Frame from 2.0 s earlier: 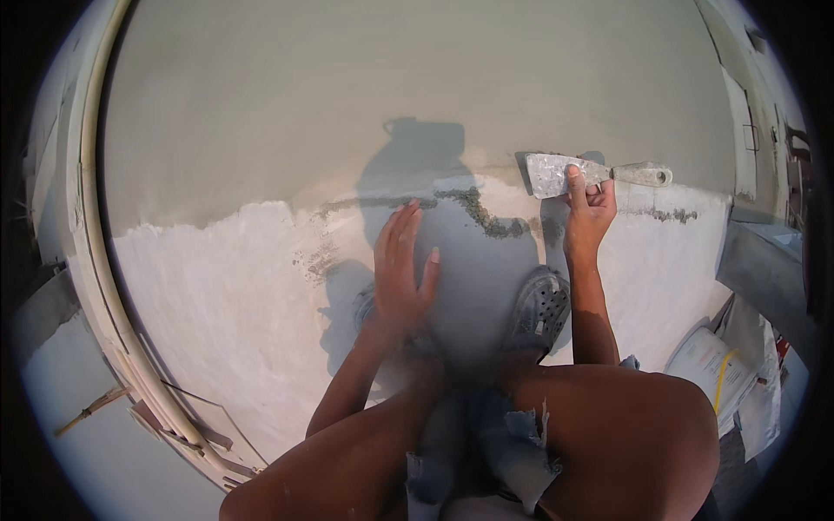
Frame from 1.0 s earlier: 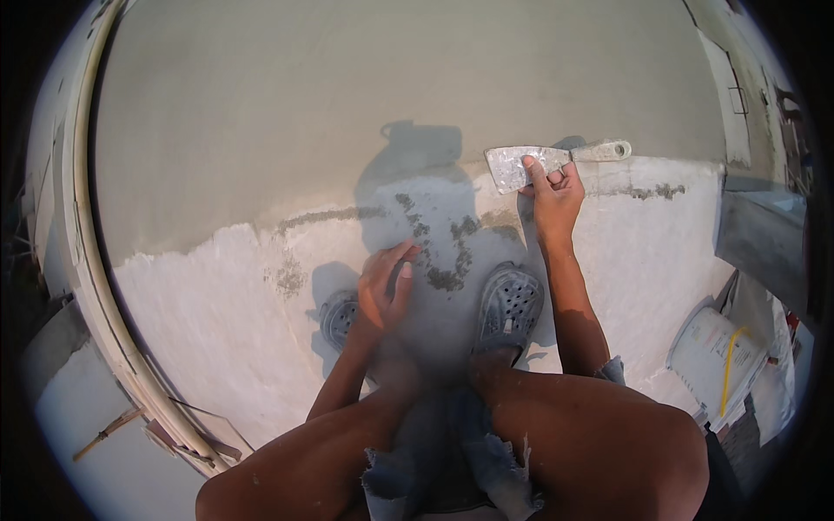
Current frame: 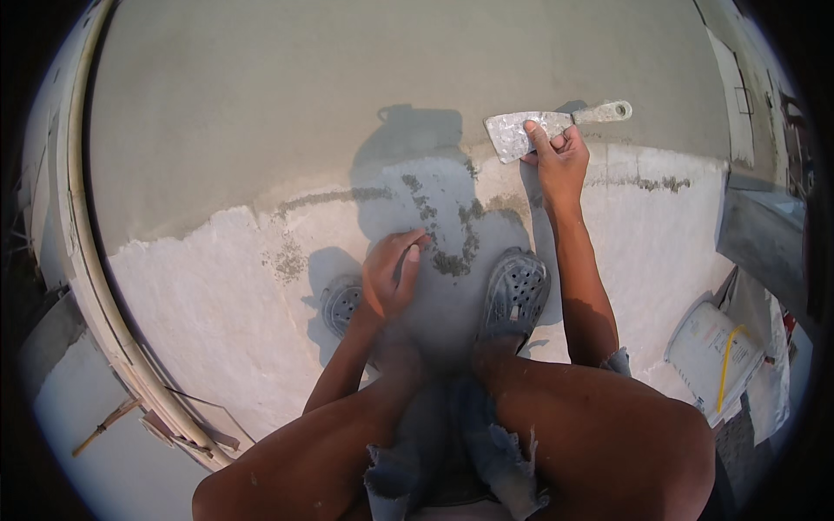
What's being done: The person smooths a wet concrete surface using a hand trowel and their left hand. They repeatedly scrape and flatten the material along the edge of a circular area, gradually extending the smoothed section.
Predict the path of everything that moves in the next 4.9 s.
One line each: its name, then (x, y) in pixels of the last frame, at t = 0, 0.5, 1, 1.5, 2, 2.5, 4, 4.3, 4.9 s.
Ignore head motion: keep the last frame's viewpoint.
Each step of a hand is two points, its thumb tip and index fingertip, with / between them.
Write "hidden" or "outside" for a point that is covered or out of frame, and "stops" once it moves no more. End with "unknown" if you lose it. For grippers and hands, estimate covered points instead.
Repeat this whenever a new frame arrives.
metal putty knife with pale handle: (553, 126) (541, 124) (522, 116) (491, 120) (453, 137) (420, 138) (379, 131) (391, 187) (597, 234)
left hand: (413, 249)/(418, 231) (414, 249)/(423, 230) (413, 246)/(422, 230) (411, 247)/(419, 229) (410, 247)/(417, 231) (401, 249)/(409, 235) (239, 370)/(258, 361) (265, 328)/(272, 314) (328, 247)/(331, 199)
right hand: (528, 122)/(537, 125) (514, 122)/(526, 127) (494, 121)/(508, 128) (462, 127)/(482, 137) (429, 146)/(444, 148) (397, 153)/(413, 151) (360, 155)/(366, 143) (382, 211)/(387, 197) (547, 224)/(575, 207)

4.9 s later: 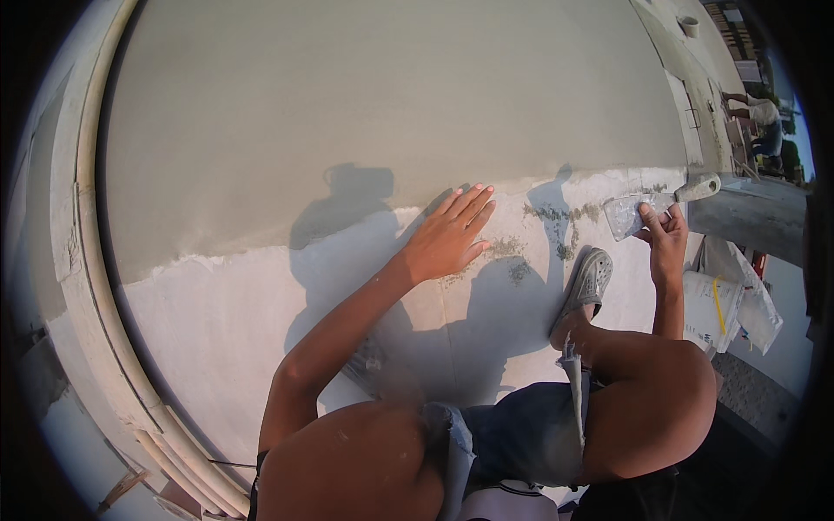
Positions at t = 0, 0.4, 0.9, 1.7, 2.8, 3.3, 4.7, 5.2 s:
metal putty knife with pale handle: (655, 204) (537, 191) (513, 180) (499, 170) (476, 184) (464, 192) (474, 186) (453, 231)
left hand: (481, 247)/(482, 207) (431, 324)/(440, 297) (371, 323)/(368, 299) stops
right hand: (636, 204)/(640, 197) (517, 192)/(523, 188) (495, 174)/(505, 186) (480, 170)/(489, 177) (452, 189)/(464, 196) (443, 198)/(458, 206) (450, 191)/(468, 204) (433, 249)/(443, 247)

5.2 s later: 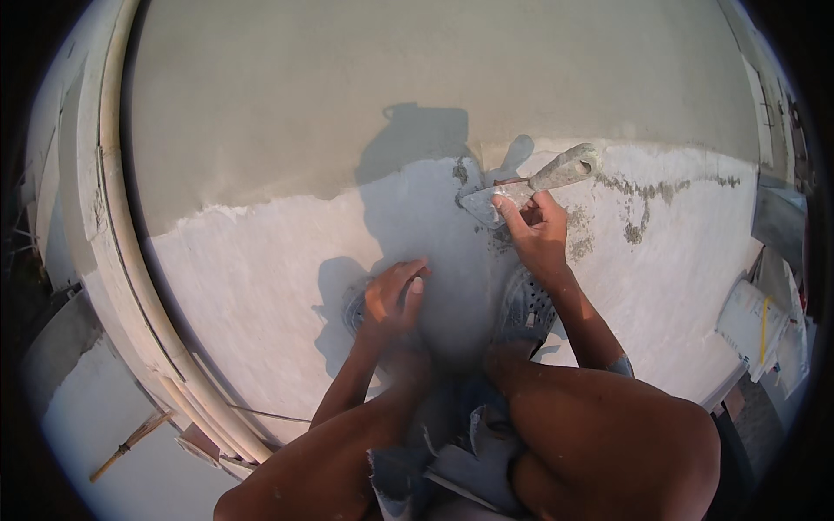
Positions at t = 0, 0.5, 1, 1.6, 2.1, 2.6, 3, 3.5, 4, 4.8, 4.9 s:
metal putty knife with pale handle: (521, 190) (470, 248) (468, 245) (468, 227) (469, 217) (470, 222) (468, 212) (534, 111) (488, 227) (468, 214) (469, 215)
left hand: (416, 278)/(419, 261) (470, 293)/(473, 289) (478, 286)/(479, 277) (476, 267)/(479, 260) (478, 259)/(479, 251) (478, 258)/(480, 251) (477, 253)/(480, 246) (396, 257)/(397, 251) (401, 254)/(402, 252) (409, 258)/(406, 247) (424, 265)/(419, 241)
right hand: (496, 208)/(508, 207) (471, 263)/(453, 248) (464, 257)/(458, 242) (462, 237)/(457, 225) (462, 226)/(456, 213) (463, 225)/(457, 216) (462, 222)/(456, 211) (512, 131)/(510, 117) (476, 220)/(459, 194) (472, 204)/(442, 190) (471, 205)/(444, 188)

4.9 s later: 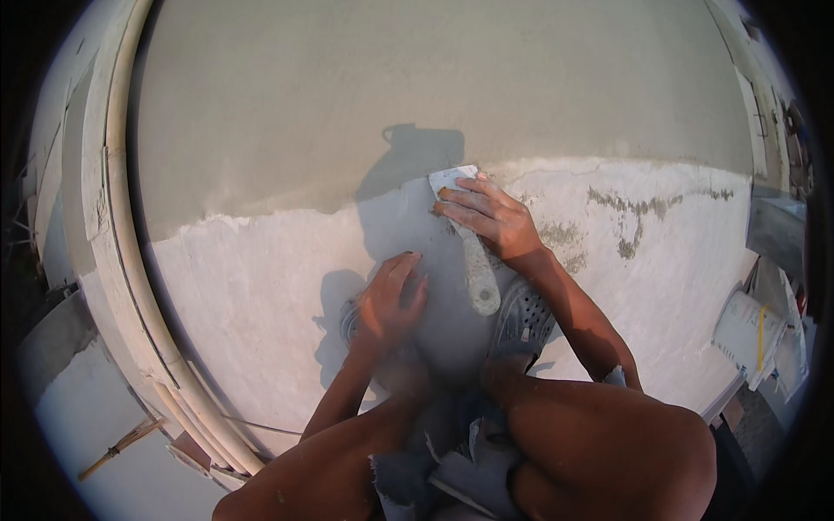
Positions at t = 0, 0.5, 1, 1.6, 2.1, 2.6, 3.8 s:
metal putty knife with pale handle: (465, 232) (469, 228) (466, 222) (459, 243) (443, 227) (441, 221) (417, 219)
left hand: (420, 281)/(416, 257) (471, 279)/(486, 248) (468, 261)/(494, 234) (466, 295)/(486, 270) (450, 270)/(466, 246) (443, 255)/(459, 227) (413, 252)/(428, 219)
right hand: (467, 222)/(441, 206) (465, 222)/(446, 204) (462, 213)/(443, 194) (455, 233)/(435, 214) (440, 216)/(418, 196) (438, 216)/(418, 193) (418, 213)/(395, 190)

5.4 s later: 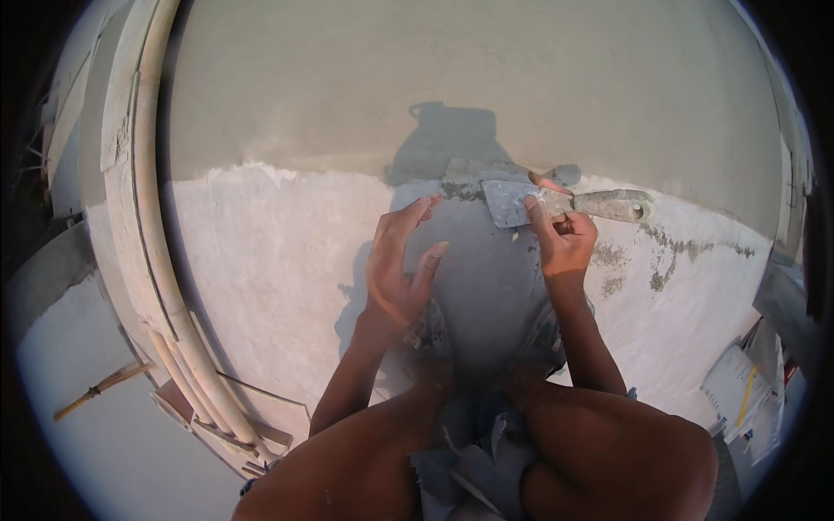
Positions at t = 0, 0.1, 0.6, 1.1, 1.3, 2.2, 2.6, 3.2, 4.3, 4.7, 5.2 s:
metal putty knife with pale handle: (559, 203) (556, 191) (535, 164) (527, 155) (523, 154) (451, 150) (431, 193) (528, 168) (472, 150) (458, 147) (394, 158)
left hand: (458, 253)/(440, 199) (420, 217)/(400, 173) (430, 205)/(393, 161) (434, 205)/(394, 161) (432, 205)/(393, 162) (381, 202)/(350, 169) (354, 211)/(321, 181) (377, 205)/(343, 173) (379, 208)/(346, 172) (374, 211)/(339, 174) (359, 216)/(322, 179)
right hand: (527, 204)/(530, 189) (527, 186)/(535, 174) (509, 162)/(519, 185) (499, 157)/(506, 146) (494, 154)/(499, 149) (420, 157)/(425, 142) (408, 201)/(407, 187) (501, 166)/(509, 188) (441, 154)/(444, 142) (424, 152)/(430, 135) (376, 173)/(381, 155)

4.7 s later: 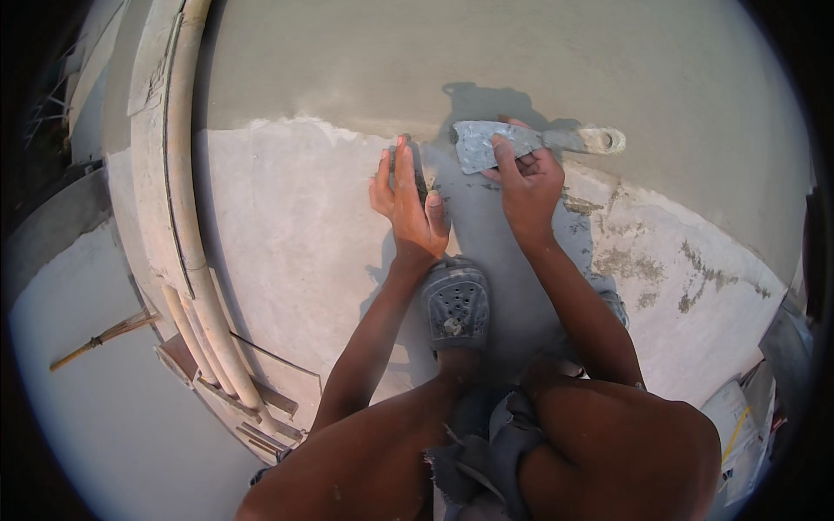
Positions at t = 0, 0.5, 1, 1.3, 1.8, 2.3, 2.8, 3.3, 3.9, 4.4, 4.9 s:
metal putty knife with pale handle: (530, 142) (463, 142) (594, 178) (585, 169) (580, 167) (524, 156) (532, 146) (540, 155) (642, 214) (657, 216) (646, 214)
left hand: (438, 193)/(404, 148) (422, 196)/(384, 151) (457, 197)/(435, 150) (451, 193)/(428, 150) (448, 194)/(425, 151) (441, 194)/(420, 152) (442, 195)/(416, 154) unknown
right hand: (497, 141)/(502, 125) (443, 154)/(448, 136) (570, 169)/(572, 161) (556, 160)/(564, 146) (549, 159)/(552, 149) (498, 153)/(501, 138) (498, 143)/(504, 128) (506, 149)/(513, 134) (620, 203)/(627, 191) (640, 199)/(641, 227) (630, 199)/(631, 228)

